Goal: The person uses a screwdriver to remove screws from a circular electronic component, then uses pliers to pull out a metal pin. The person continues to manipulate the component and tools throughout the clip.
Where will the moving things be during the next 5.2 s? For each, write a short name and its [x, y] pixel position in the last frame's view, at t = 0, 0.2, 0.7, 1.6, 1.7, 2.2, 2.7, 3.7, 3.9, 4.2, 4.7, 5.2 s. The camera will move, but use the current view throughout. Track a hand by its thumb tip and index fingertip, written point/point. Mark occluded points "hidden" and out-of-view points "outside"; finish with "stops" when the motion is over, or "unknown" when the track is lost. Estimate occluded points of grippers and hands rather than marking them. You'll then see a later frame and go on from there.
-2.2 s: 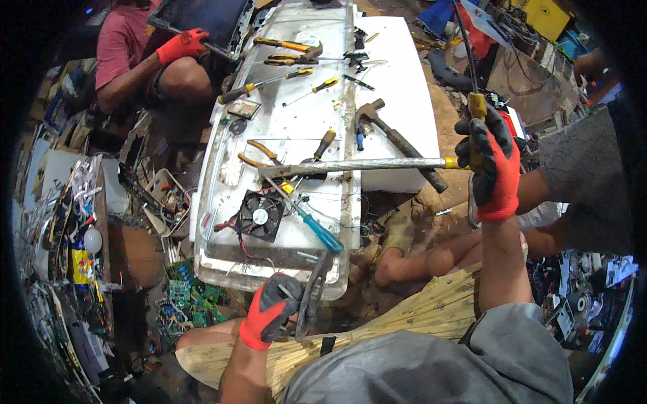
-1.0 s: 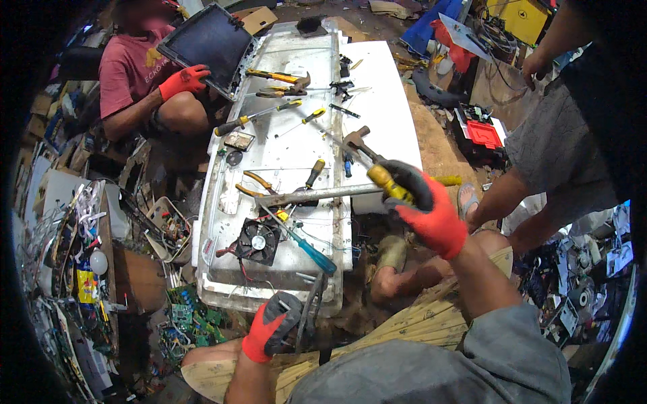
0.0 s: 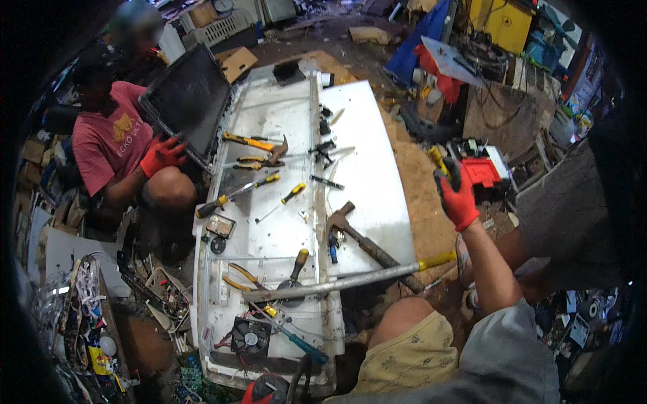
long yellow-handled screwdriver with dark shaft: [433, 154] [448, 165] [491, 214] [327, 245] [333, 240] [327, 250] [328, 256] stops
black ring-shaped disc with metal pins: [299, 381] [300, 386] [298, 393] [287, 387] [289, 386] [289, 391] [289, 388] [306, 364] [306, 362] [310, 371] [295, 380] [295, 392]
left hand: [276, 381]/[280, 377] [275, 383]/[279, 379] [275, 392]/[278, 386] [260, 384]/[268, 379] [261, 383]/[267, 377] [252, 384]/[270, 381] [257, 384]/[275, 380] [236, 362]/[230, 353] [236, 357]/[229, 346] [249, 396]/[234, 385] [297, 391]/[292, 374] [273, 391]/[277, 383]
right hand: [438, 176]/[442, 162] [453, 195]/[454, 182] [490, 245]/[493, 224] [355, 257]/[359, 244] [353, 254]/[358, 241] [346, 262]/[351, 247] [347, 264]/[349, 240] [325, 375]/[304, 346] [324, 370]/[305, 340] [323, 380]/[309, 345] [321, 395]/[301, 370] [321, 353]/[308, 329]

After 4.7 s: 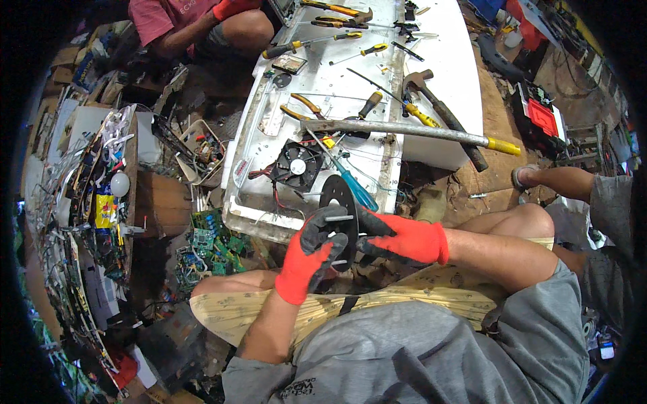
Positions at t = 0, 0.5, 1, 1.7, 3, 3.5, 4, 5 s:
black ring-shaped disc with metal pins: [339, 222] [337, 235] [328, 233] [321, 232] [321, 232] [321, 233] [323, 233] [330, 238]
teal-handled screwdriver: [343, 171] [346, 172] [346, 167] [367, 160] [391, 231] [389, 234] [388, 235] [400, 239]
small metal pin: hidden hidden hidden hidden [290, 215] [293, 216] [294, 217] [304, 226]
left hand: [337, 238]/[336, 216] [312, 226]/[318, 220] [299, 222]/[306, 211] [293, 220]/[301, 208] [292, 219]/[300, 210] [295, 222]/[303, 212] [296, 223]/[304, 213] [312, 233]/[314, 219]
right hand: [366, 247]/[349, 213] [372, 202]/[367, 169] [369, 202]/[367, 168] [386, 177]/[389, 164] [445, 257]/[433, 227] [443, 257]/[429, 229] [443, 252]/[427, 234] [448, 262]/[439, 235]

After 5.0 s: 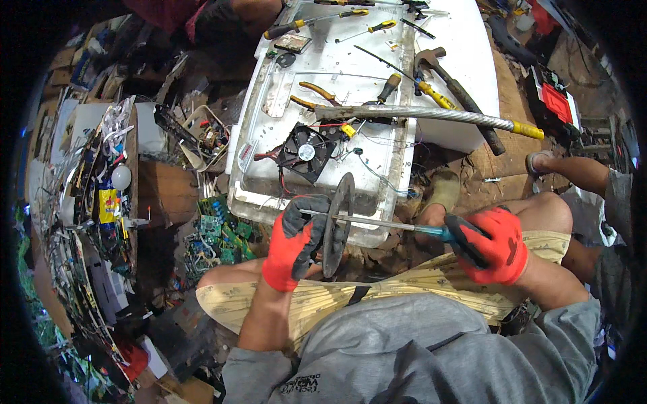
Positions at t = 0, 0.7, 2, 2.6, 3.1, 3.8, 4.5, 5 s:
teal-handled screwdriver: [414, 227] [421, 212] [410, 203] [407, 202] [406, 207] [408, 213] [338, 157] [351, 155]
small metal pin: [311, 212] [306, 214] [295, 214] [294, 214] [293, 213] [302, 197] [290, 194] [302, 196]
left hand: [320, 219]/[321, 204] [315, 214]/[323, 208] [305, 211]/[317, 206] [300, 209]/[312, 211] [304, 211]/[313, 208] [301, 205]/[319, 204] [315, 220]/[313, 199] [308, 206]/[329, 210]
right hand: [464, 252]/[456, 223] [509, 188]/[497, 175] [494, 198]/[482, 181] [491, 204]/[477, 184] [484, 209]/[473, 190] [468, 232]/[458, 199] [347, 217]/[338, 197] [348, 210]/[345, 198]

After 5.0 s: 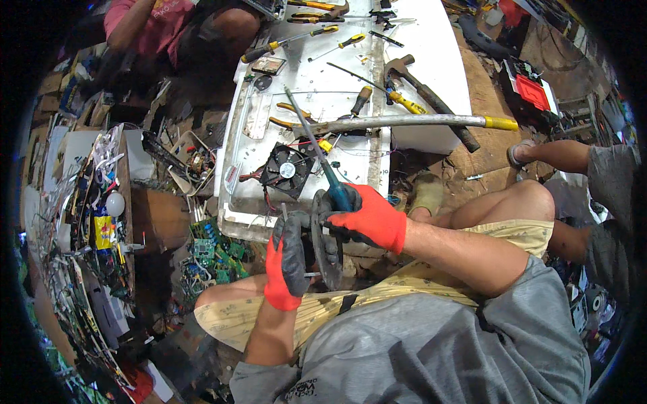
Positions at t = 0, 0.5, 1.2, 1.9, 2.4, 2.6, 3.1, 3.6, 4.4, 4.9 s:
black ring-shaped disc with metal pins: [327, 240] [318, 242] [311, 248] [314, 249] [309, 249] [314, 246] [327, 253] [339, 247] [326, 227] [314, 233]
teal-handled screwdriver: [328, 169] [352, 134] [361, 119] [357, 120] [160, 117] [147, 124] [320, 176] [327, 177] [334, 159] [344, 160]
small metal pin: [285, 211] [271, 211] [268, 215] [276, 216] hidden hidden hidden hidden hidden hidden
left hand: [291, 220]/[312, 222] [285, 233]/[304, 229] [270, 227]/[294, 234] [279, 232]/[300, 236] [290, 242]/[306, 225] [282, 227]/[303, 217] [302, 228]/[327, 245] [268, 219]/[286, 220] [302, 247]/[313, 224] [281, 226]/[293, 215]
right hand: [329, 221]/[326, 210] [373, 160]/[374, 140] [380, 147]/[383, 127] [379, 146]/[380, 131] [152, 150]/[147, 114] [159, 140]/[152, 126] [355, 237]/[321, 190] [364, 218]/[345, 202] [349, 192]/[340, 188] [369, 206]/[352, 161]

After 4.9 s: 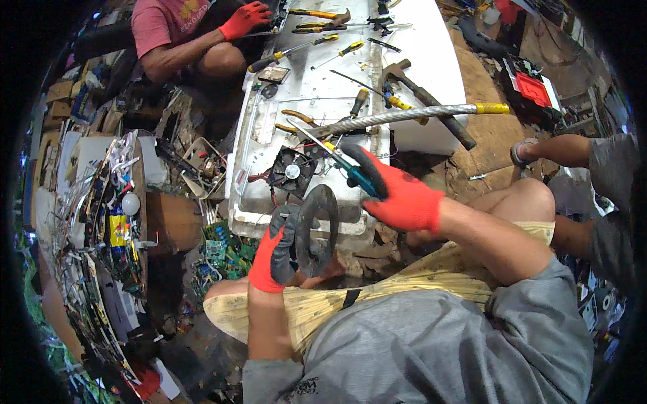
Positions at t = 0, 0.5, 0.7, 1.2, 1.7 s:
teal-handled screwdriver: [341, 161] [371, 228] [369, 226] [369, 228] [382, 224]
right hand: [365, 202]/[348, 162] [419, 249]/[401, 220] [418, 248]/[399, 221] [419, 248]/[398, 221] [418, 234]/[406, 228]

